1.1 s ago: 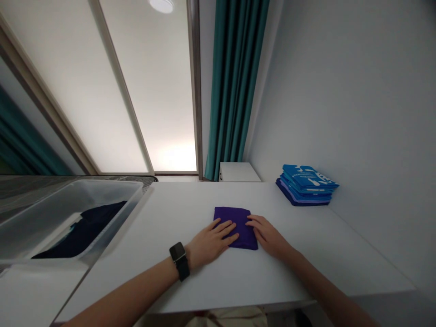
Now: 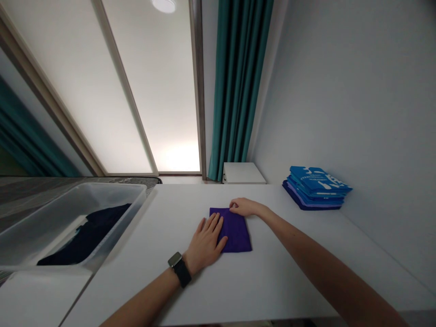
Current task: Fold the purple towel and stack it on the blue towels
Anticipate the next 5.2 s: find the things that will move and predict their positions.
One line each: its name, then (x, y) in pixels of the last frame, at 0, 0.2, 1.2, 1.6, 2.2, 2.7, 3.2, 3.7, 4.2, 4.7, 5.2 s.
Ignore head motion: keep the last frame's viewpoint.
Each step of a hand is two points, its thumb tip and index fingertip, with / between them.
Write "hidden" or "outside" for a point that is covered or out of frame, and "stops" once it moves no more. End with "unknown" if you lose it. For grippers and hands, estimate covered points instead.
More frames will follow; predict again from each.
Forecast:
folded purple towel: (230, 230) (230, 230) (242, 208) (253, 206) (259, 194) (305, 177) (344, 161) (340, 154) (334, 161) (332, 163) (329, 163)
left hand: (225, 237)/(224, 218) (225, 237)/(224, 218) (234, 203)/(231, 206) (246, 199)/(237, 201) (247, 192)/(238, 192) (282, 178)/(274, 178) (316, 162)/(308, 162) (315, 152)/(312, 152) (327, 154)/(327, 155) (304, 162)/(299, 166) (304, 159)/(301, 162)
right hand: (231, 210)/(229, 210) (229, 212)/(230, 214) (247, 210)/(247, 209) (253, 204)/(255, 204) (258, 193)/(260, 194) (300, 181)/(296, 174) (336, 166)/(331, 160) (340, 156)/(338, 154) (346, 171)/(352, 170) (344, 177)/(347, 173) (342, 178)/(344, 172)

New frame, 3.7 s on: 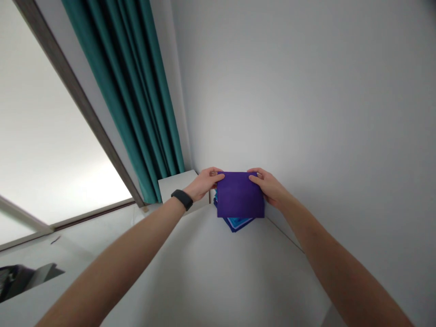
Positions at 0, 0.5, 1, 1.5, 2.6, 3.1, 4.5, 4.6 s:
left hand: (226, 176)/(225, 175) (241, 169)/(243, 168) (222, 185)/(219, 190) (222, 181)/(221, 185) (244, 203)/(245, 189) (238, 196)/(239, 186) (237, 221)/(241, 206) (237, 221)/(240, 206)
right hand: (248, 177)/(247, 172) (258, 189)/(262, 186) (259, 194)/(260, 188) (258, 194)/(259, 187) (257, 192)/(258, 189) (252, 181)/(246, 178) (237, 186)/(233, 180) (234, 189)/(232, 181)

